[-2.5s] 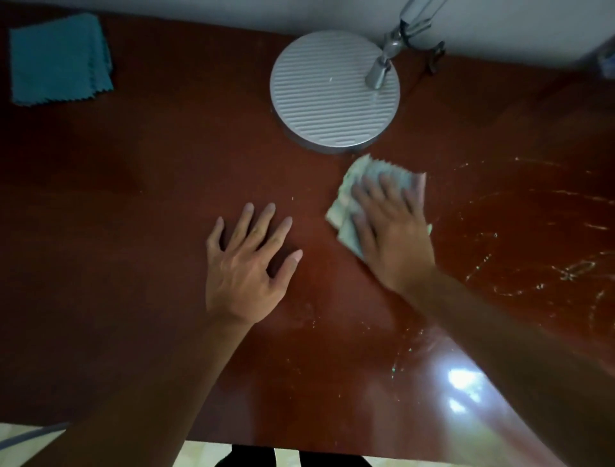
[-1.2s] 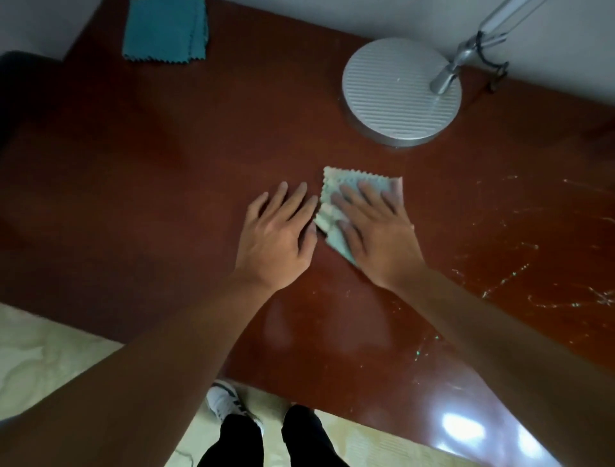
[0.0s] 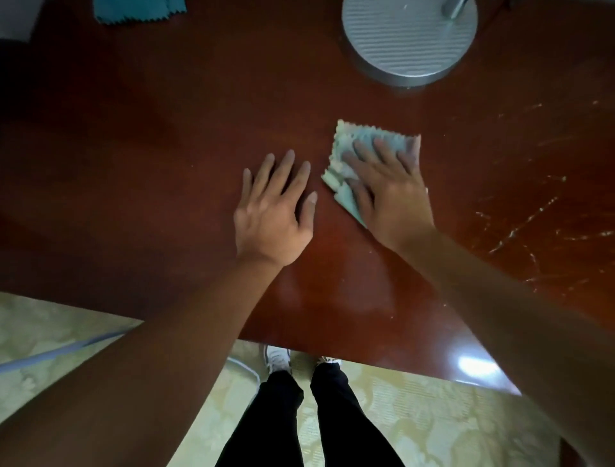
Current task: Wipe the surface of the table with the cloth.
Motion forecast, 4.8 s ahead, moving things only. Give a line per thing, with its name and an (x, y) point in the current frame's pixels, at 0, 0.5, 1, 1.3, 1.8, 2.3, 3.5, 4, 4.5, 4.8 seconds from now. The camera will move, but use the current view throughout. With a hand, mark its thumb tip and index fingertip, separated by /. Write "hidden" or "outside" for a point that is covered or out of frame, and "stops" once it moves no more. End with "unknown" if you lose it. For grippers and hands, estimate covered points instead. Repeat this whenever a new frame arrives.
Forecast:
pale green cloth with zigzag edges: (375, 173) (364, 231) (353, 294) (465, 198) outside outside (522, 107) (486, 99) (519, 88) (506, 150)
left hand: (307, 191)/(300, 164) (308, 192)/(301, 164) (311, 194)/(309, 164) (383, 235)/(396, 198) (462, 184)/(468, 155) (487, 161)/(488, 129) (420, 163)/(419, 137) (416, 179)/(408, 153) stops
right hand: (356, 177)/(350, 153) (343, 237)/(341, 210) (336, 299)/(337, 270) (492, 183)/(476, 170) outside (611, 87)/(610, 67) (490, 122)/(495, 85) (462, 109)/(451, 83) (499, 98)/(491, 71) (489, 163)/(476, 137)

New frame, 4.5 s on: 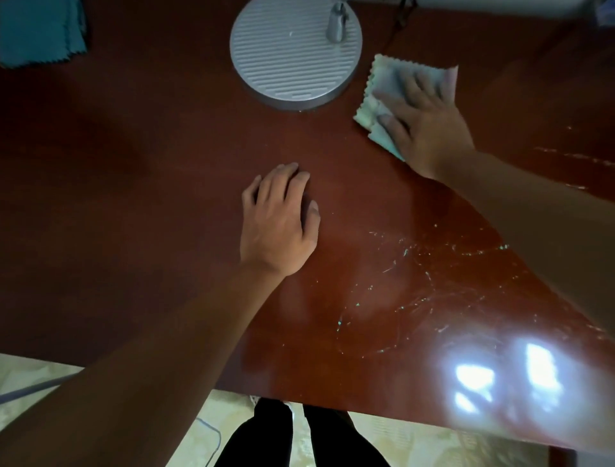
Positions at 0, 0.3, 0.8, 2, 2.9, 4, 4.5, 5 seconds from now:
pale green cloth with zigzag edges: (407, 106) (395, 168) (423, 172) (370, 289) (372, 237) (309, 155) (319, 242) (342, 296)
left hand: (309, 201)/(302, 176) (308, 203)/(300, 176) (312, 208)/(300, 178) (309, 249)/(308, 223) (307, 249)/(309, 223) (251, 254)/(247, 224) (250, 254)/(245, 222) (254, 257)/(250, 225)
right hand: (388, 117)/(382, 90) (378, 181)/(368, 156) (406, 184)/(397, 154) (355, 303)/(347, 271) (353, 250)/(349, 218) (291, 167)/(288, 143) (306, 264)/(290, 232) (324, 317)/(313, 276)

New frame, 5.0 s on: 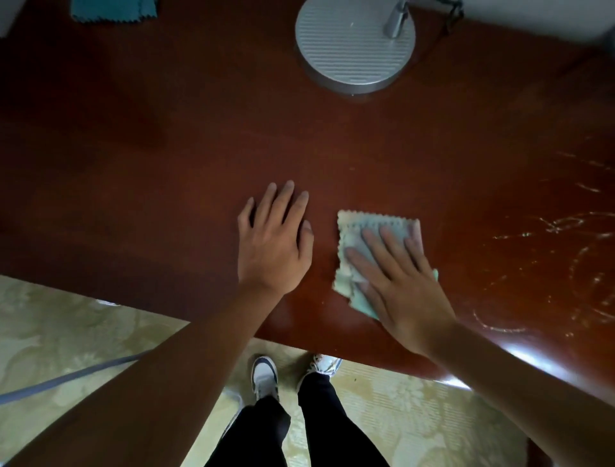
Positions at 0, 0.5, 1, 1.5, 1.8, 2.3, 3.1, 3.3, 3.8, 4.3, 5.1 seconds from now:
pale green cloth with zigzag edges: (381, 262) (388, 312) (376, 310) (398, 276) (459, 310) outside outside (600, 369) (425, 272) (376, 182) (261, 200)
left hand: (301, 220)/(299, 192) (333, 268)/(340, 239) (333, 269)/(337, 242) (346, 272)/(359, 247) (423, 303)/(435, 276) (544, 345)/(547, 318) (549, 341)/(540, 307) (550, 344)/(545, 314) (344, 286)/(358, 260) (201, 228)/(207, 202) (201, 230)/(202, 204)
right hand: (363, 279)/(354, 244) (366, 326)/(365, 287) (350, 321)/(355, 284) (375, 280)/(389, 252) (430, 317)/(444, 285) outside outside (572, 375)/(585, 348) (400, 276)/(409, 249) (355, 175)/(373, 155) (239, 213)/(245, 185)

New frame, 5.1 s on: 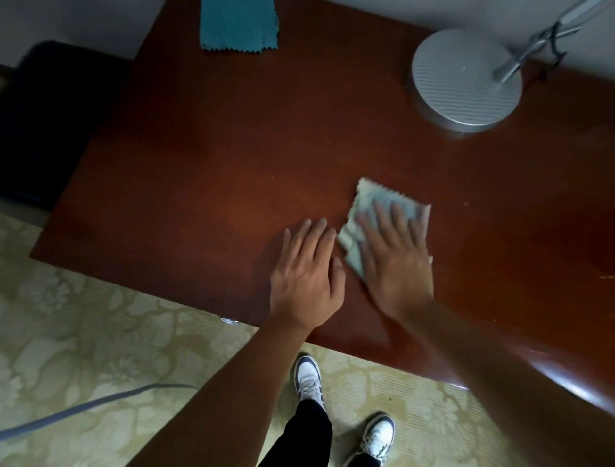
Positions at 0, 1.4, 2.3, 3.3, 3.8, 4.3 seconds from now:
pale green cloth with zigzag edges: (386, 231) outside outside outside (588, 313) outside
left hand: (333, 257)/(326, 230) outside outside outside (597, 249)/(592, 218) (595, 247)/(584, 217)
right hand: (365, 242)/(365, 214) outside outside outside (575, 317)/(568, 289) (608, 286)/(608, 262)

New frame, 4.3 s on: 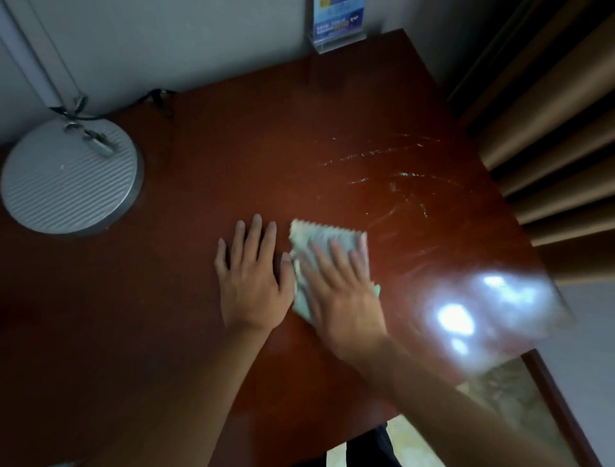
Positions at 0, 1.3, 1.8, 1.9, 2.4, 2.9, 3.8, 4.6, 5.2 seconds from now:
pale green cloth with zigzag edges: (331, 270) (405, 192) (423, 191) (453, 153) (397, 209) (347, 155) (348, 161) (432, 200) (452, 201)
left hand: (282, 254)/(267, 226) (362, 223)/(346, 197) (364, 222)/(345, 199) (364, 222)/(345, 198) (342, 211)/(334, 190) (288, 199)/(272, 176) (288, 200)/(271, 177) (380, 213)/(366, 186) (389, 215)/(373, 190)
right hand: (312, 283)/(309, 253) (391, 202)/(383, 176) (411, 203)/(403, 178) (439, 159)/(438, 139) (384, 227)/(374, 199) (331, 166)/(325, 142) (334, 168)/(328, 146) (419, 209)/(414, 184) (438, 215)/(426, 189)

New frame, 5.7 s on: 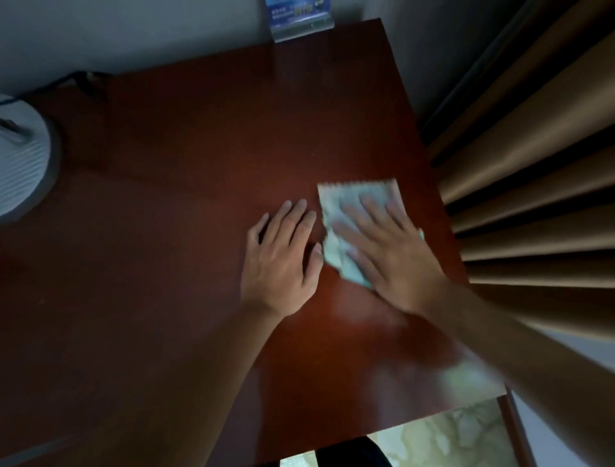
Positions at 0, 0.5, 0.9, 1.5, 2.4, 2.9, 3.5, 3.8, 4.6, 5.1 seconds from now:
pale green cloth with zigzag edges: (367, 231) (354, 216) (330, 187) (200, 190) (148, 110) (165, 162) (46, 271) (88, 397) (61, 278) (73, 307)
left hand: (314, 241)/(305, 211) (310, 241)/(304, 212) (243, 233)/(236, 205) (168, 238)/(145, 218) (173, 238)/(154, 221) (121, 308)/(104, 276) (6, 402)/outside (9, 403)/outside outside (45, 390)/(35, 361)
right hand: (355, 245)/(340, 216) (337, 232)/(327, 201) (311, 199)/(310, 167) (186, 214)/(176, 184) (131, 121)/(121, 101) (144, 181)/(138, 152) (28, 293)/(18, 261) (84, 419)/(60, 395) (32, 296)/(36, 260) (47, 324)/(42, 294)

